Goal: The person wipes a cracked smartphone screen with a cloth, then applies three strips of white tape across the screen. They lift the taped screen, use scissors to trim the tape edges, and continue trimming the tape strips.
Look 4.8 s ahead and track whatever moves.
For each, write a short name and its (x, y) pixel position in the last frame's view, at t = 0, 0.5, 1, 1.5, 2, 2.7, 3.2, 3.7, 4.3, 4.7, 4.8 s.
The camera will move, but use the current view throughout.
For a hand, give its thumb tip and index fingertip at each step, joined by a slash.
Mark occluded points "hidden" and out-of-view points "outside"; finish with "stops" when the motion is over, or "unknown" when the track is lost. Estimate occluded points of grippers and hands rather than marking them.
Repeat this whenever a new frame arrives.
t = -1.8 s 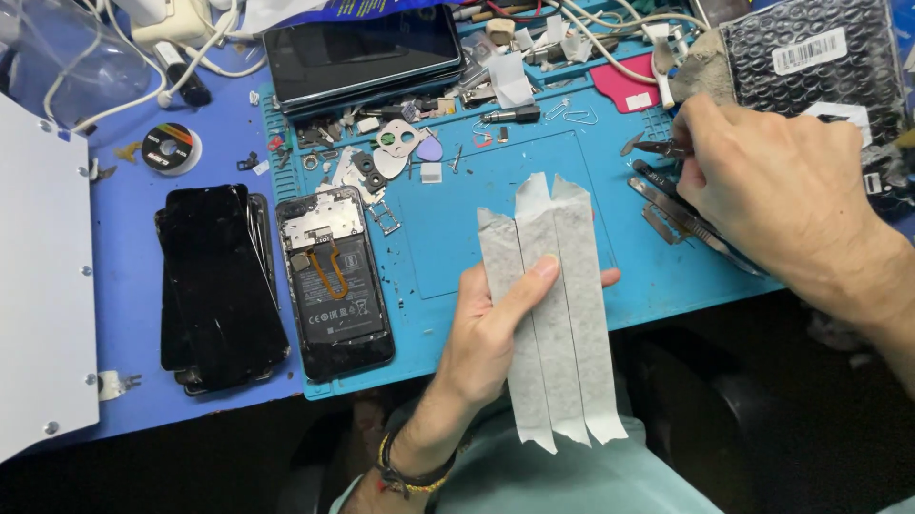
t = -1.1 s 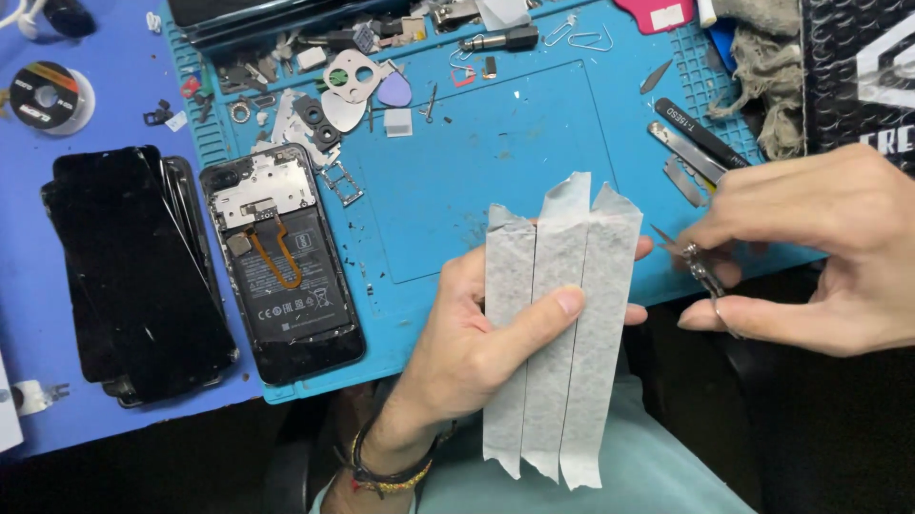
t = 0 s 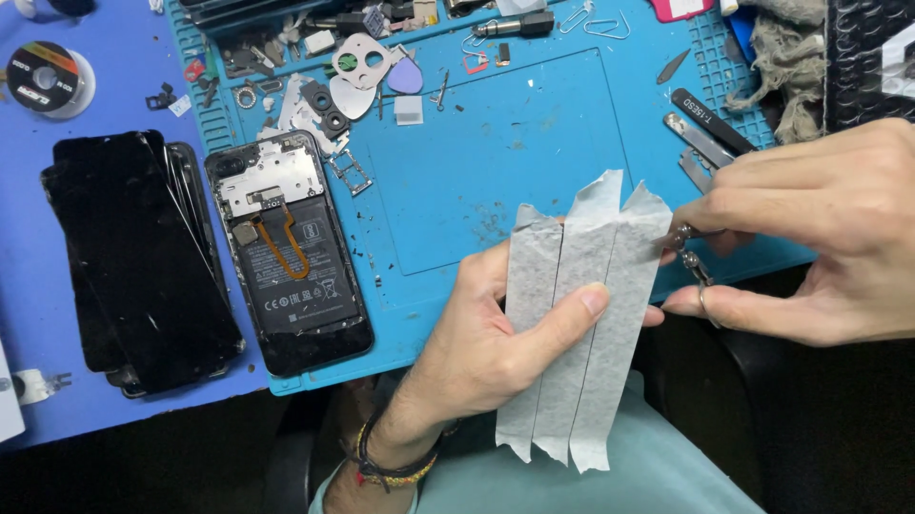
phone screen covered in white tape: (579, 331) (576, 325) (580, 337) (580, 347) (578, 354) (576, 357) (577, 360) (572, 363) (575, 370) stops
small metal scissors: (689, 254) (691, 253) (718, 247) (713, 262) (728, 262) (726, 265) (718, 273) (720, 259) (711, 267) (716, 266) (720, 266)
left hand: (609, 294)/(638, 256) (602, 291)/(631, 253) (614, 302)/(643, 279) (618, 314)/(654, 282) (618, 319)/(654, 288) (616, 326)/(645, 296) (613, 328)/(633, 303) (614, 334)/(646, 295) (621, 341)/(646, 307) stops
right hand: (666, 301)/(678, 236) (673, 309)/(669, 247) (716, 315)/(695, 261) (706, 326)/(712, 248) (729, 323)/(710, 272) (727, 335)/(718, 279) (718, 337)/(716, 274) (725, 312)/(717, 269) (717, 331)/(732, 277) (720, 324)/(725, 276) (724, 319)/(730, 273)

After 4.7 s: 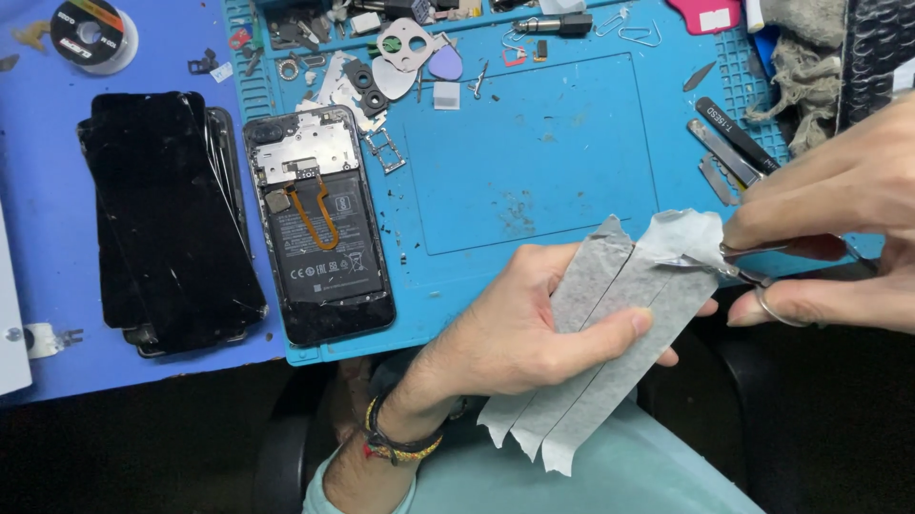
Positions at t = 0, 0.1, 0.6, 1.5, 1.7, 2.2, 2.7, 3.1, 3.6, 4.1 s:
phone screen covered in white tape: (599, 348) (598, 348) (599, 354) (596, 357) (592, 355) (592, 353) (590, 357) (590, 355) (596, 354) (598, 369)
small metal scissors: (731, 264) (734, 265) (742, 287) (733, 286) (711, 277) (728, 272) (711, 273) (742, 223) (744, 173) (658, 190)
left hand: (650, 322)/(668, 295) (649, 323)/(670, 292) (650, 331)/(655, 320) (649, 339)/(654, 327) (651, 335)/(673, 300) (648, 329)/(659, 306) (648, 335)/(667, 304) (648, 331)/(690, 285) (654, 330)/(682, 295) (664, 350)/(697, 331)
right hand: (732, 319)/(739, 274) (735, 315)/(742, 272) (721, 334)/(710, 303) (709, 335)/(697, 282) (704, 327)/(687, 266) (712, 320)/(696, 283) (706, 332)/(701, 289) (731, 300)/(698, 222) (676, 255)/(686, 212) (636, 216)/(618, 208)

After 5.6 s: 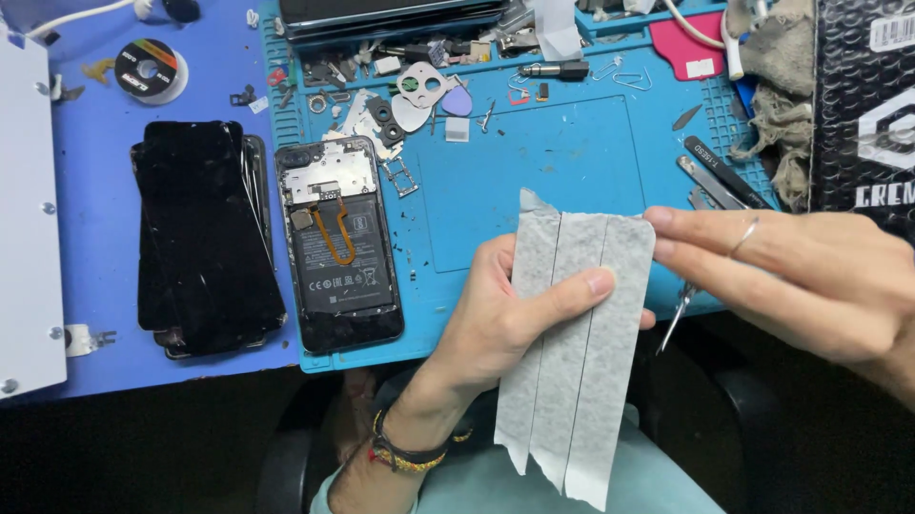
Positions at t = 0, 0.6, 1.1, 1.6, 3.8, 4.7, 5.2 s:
phone screen covered in white tape: (570, 347) (585, 358) (584, 353) (574, 358) (573, 366) (594, 367) (594, 367)
small metal scissors: (686, 293) (731, 256) (715, 224) (713, 213) hidden (663, 275) (668, 278)
left hand: (609, 278)/(632, 252) (642, 301)/(660, 242) (637, 290)/(655, 231) (631, 312)/(656, 244) (605, 287)/(653, 247) (644, 303)/(634, 320) (643, 308)/(635, 325)
right hand: (718, 282)/(657, 240) (734, 241)/(695, 230) (674, 242)/(691, 209) (665, 239)/(672, 212) (875, 432)/(900, 400) (650, 361)/(729, 250) (658, 369)/(717, 254)

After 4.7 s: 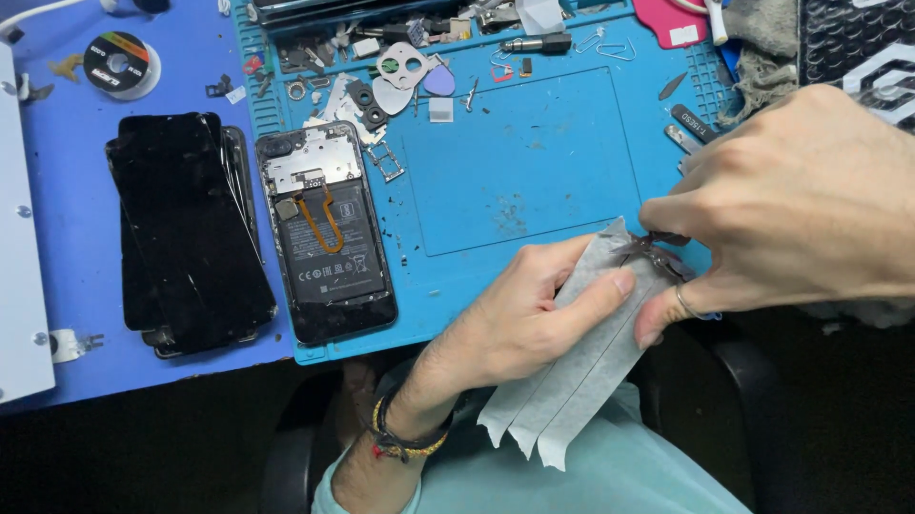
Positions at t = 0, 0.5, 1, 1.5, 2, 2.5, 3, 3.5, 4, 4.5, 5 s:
phone screen covered in white tape: (585, 346) (584, 346) (580, 345) (573, 353) (577, 353) (573, 354) (576, 348) (581, 353) (573, 359) (572, 354) (572, 364)
small metal scissors: (650, 253) (656, 255) (668, 257) (668, 259) (670, 259) (661, 261) (658, 256) (688, 258) (660, 262) stops
left hand: (630, 279)/(622, 297) (630, 284)/(623, 302) (628, 287)/(619, 309) (626, 287)/(608, 312) (628, 292)/(616, 315) (626, 297)/(610, 322) (626, 291)/(606, 320) (624, 292)/(619, 313) (628, 300)/(621, 321) (624, 296)/(605, 322) (631, 308)/(621, 327)
right hand: (642, 339)/(714, 224) (649, 346)/(703, 229) (673, 360)/(739, 244) (663, 368)/(698, 251) (668, 367)/(708, 256) (665, 373)/(681, 270) (642, 356)/(695, 248) (682, 365)/(728, 264) (658, 367)/(696, 263) (669, 367)/(704, 259) (665, 375)/(689, 267)

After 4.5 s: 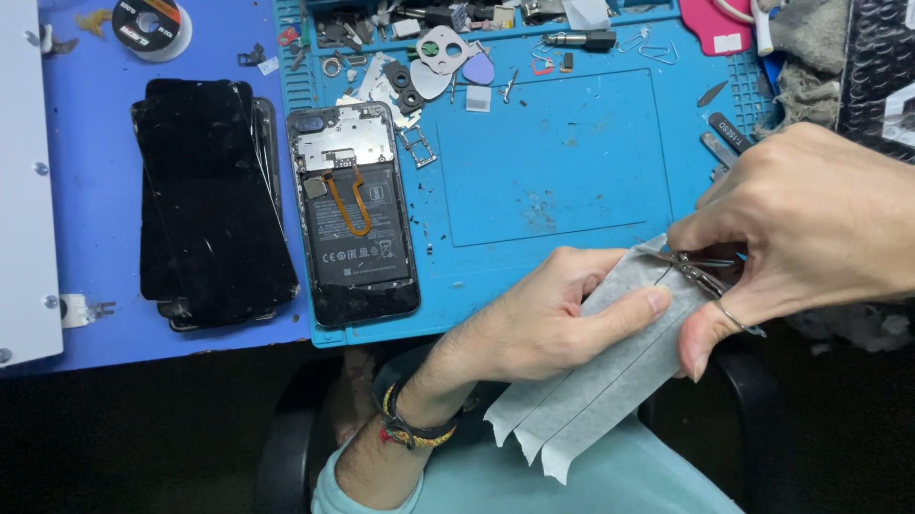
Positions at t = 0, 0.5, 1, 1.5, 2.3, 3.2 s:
phone screen covered in white tape: (603, 356) (601, 365) (597, 373) (598, 377) (608, 380) (611, 381)
small metal scissors: (689, 267) (691, 270) (697, 276) (713, 282) (740, 278) (765, 264)
left hand: (663, 300)/(639, 325) (669, 312)/(653, 332) (673, 321)/(660, 343) (678, 325)/(628, 342) (693, 340)/(620, 355) (690, 338)/(666, 368)
right hand: (690, 375)/(732, 269) (686, 383)/(716, 276) (706, 387)/(760, 268) (710, 401)/(746, 276) (747, 364)/(820, 241) (747, 391)/(829, 257)

